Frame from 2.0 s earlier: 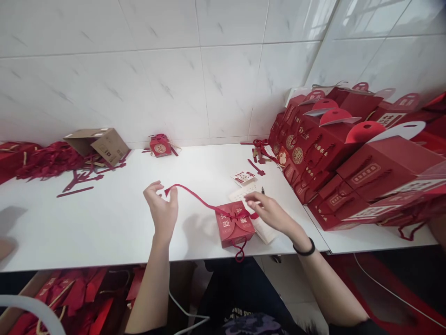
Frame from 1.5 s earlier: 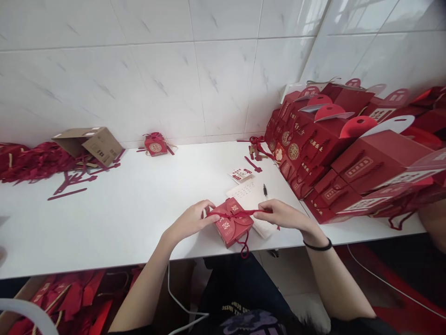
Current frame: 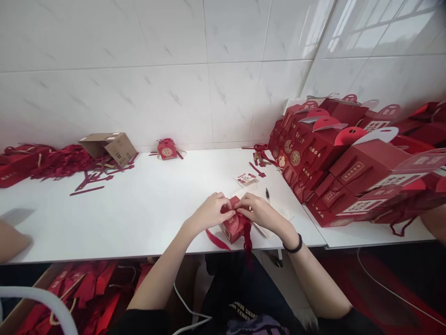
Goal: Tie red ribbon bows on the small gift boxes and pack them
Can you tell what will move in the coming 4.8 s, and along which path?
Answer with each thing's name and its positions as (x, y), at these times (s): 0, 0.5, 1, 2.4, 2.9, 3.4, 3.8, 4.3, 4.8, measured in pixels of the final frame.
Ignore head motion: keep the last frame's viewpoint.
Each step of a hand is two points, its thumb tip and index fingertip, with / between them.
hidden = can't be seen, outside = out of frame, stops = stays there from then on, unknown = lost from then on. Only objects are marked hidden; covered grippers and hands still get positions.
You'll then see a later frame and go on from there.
small red gift box with cord handle: (234, 222) (237, 221) (236, 221) (240, 215) (239, 213) (241, 212) (244, 213) (242, 219) (241, 218)
red satin ribbon: (234, 212) (238, 217) (237, 215) (245, 203) (240, 200) (240, 201) (242, 199) (237, 159) (239, 166)
left hand: (233, 211)/(230, 214) (233, 211)/(231, 215) (227, 209)/(229, 212) (230, 202)/(233, 204) unknown
right hand: (240, 209)/(236, 212) (240, 210)/(240, 211) (239, 208)/(240, 211) (283, 187)/(281, 184) (303, 180)/(294, 178) (305, 171)/(295, 173) (269, 163)/(270, 165) (241, 163)/(243, 168) (238, 170)/(241, 165)

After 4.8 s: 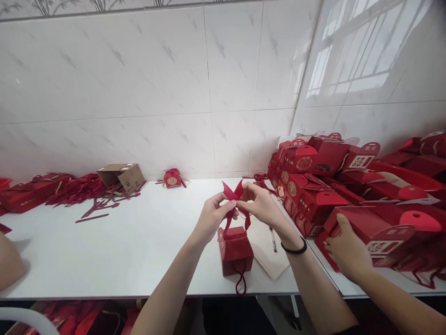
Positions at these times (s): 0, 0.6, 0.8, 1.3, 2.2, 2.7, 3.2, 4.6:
red satin ribbon: (234, 198) (228, 199) (230, 207) (232, 217) (229, 227) (235, 236) (235, 239) (235, 241)
left hand: (238, 202)/(237, 205) (231, 194)/(230, 197) (231, 198)/(231, 201) (231, 210)/(239, 212) (203, 227)/(199, 233) (191, 244)/(188, 246) (214, 244)/(214, 236) (219, 241)/(211, 253)
right hand: (233, 201)/(236, 197) (235, 211)/(225, 208) (256, 199)/(238, 201) (238, 211)/(229, 202) (271, 208)/(281, 198) (285, 227)/(294, 220) (253, 232)/(256, 234) (247, 235)/(255, 245)

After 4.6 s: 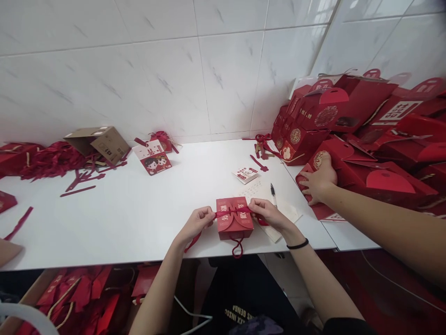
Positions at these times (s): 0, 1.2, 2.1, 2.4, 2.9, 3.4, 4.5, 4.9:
red satin ribbon: (233, 211) (229, 207) (228, 204) (227, 203) (230, 204) (230, 205) stops
left hand: (216, 212)/(208, 223) (217, 216)/(219, 220) (226, 206)/(219, 210) (226, 193)/(230, 204) (233, 195)/(233, 197) (231, 212)/(232, 213) (229, 203)/(228, 209) (230, 204)/(227, 208)
right hand: (248, 205)/(255, 213) (233, 205)/(227, 206) (232, 205)/(227, 204) (232, 205)/(229, 204) (231, 205)/(240, 207) (234, 206)/(238, 207) (236, 207)/(236, 208) (238, 208)/(237, 210)

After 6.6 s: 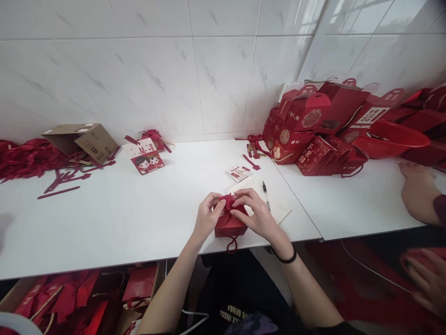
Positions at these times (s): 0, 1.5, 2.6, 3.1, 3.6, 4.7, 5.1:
red satin ribbon: (228, 203) (227, 210) (235, 211) (233, 210) (233, 206) (223, 208) (225, 210)
left hand: (225, 200)/(224, 202) (214, 211)/(209, 223) (228, 211)/(229, 211) (229, 213)/(229, 212) (229, 213)/(231, 207) (215, 214)/(212, 224) (213, 212)/(209, 222)
right hand: (233, 210)/(233, 209) (239, 209)/(247, 217) (217, 203)/(212, 203) (213, 188)/(214, 190) (242, 201)/(249, 207) (234, 210)/(243, 216) (241, 206)/(250, 214)

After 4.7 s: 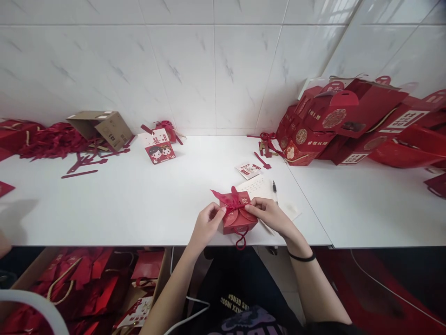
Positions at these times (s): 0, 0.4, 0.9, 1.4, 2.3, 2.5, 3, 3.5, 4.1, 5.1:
small red gift box with cord handle: (238, 213) (237, 212) (237, 213) (241, 216) (239, 213) (240, 213) (238, 213) (238, 213) (238, 211) (234, 205)
red satin ribbon: (232, 203) (235, 205) (235, 206) (242, 205) (239, 204) (241, 203) (238, 200) (234, 204) (237, 203) (237, 199)
left hand: (224, 208)/(220, 218) (223, 206)/(217, 215) (214, 206)/(212, 205) (235, 207)/(236, 206) (235, 208)/(237, 207) (235, 207)/(238, 205) (234, 207)/(239, 202) (223, 204)/(217, 217) (223, 202)/(217, 213) (200, 205)/(201, 221)
right hand: (244, 206)/(252, 213) (251, 203)/(259, 211) (261, 193)/(263, 199) (225, 196)/(223, 200) (246, 182)/(249, 189) (253, 199)/(260, 207) (235, 181)/(237, 180) (244, 198)/(249, 208) (251, 200)/(257, 209) (271, 193)/(276, 184)

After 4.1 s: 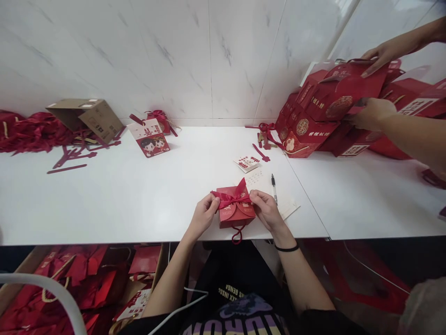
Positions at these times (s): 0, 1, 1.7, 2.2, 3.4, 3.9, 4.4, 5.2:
red satin ribbon: (234, 198) (235, 194) (241, 196) (245, 197) (242, 202) (239, 203) stops
left hand: (219, 197)/(213, 209) (196, 202)/(196, 217) (220, 205)/(219, 201) (238, 197)/(239, 199) (238, 202)/(238, 204) (236, 202)/(237, 205) (231, 197)/(229, 191) (222, 197)/(220, 209)
right hand: (249, 195)/(255, 204) (269, 187)/(275, 177) (228, 229)/(230, 213) (244, 222)/(238, 220) (266, 192)/(264, 192) (264, 208)/(268, 218) (248, 185)/(249, 192) (251, 194)/(254, 199)

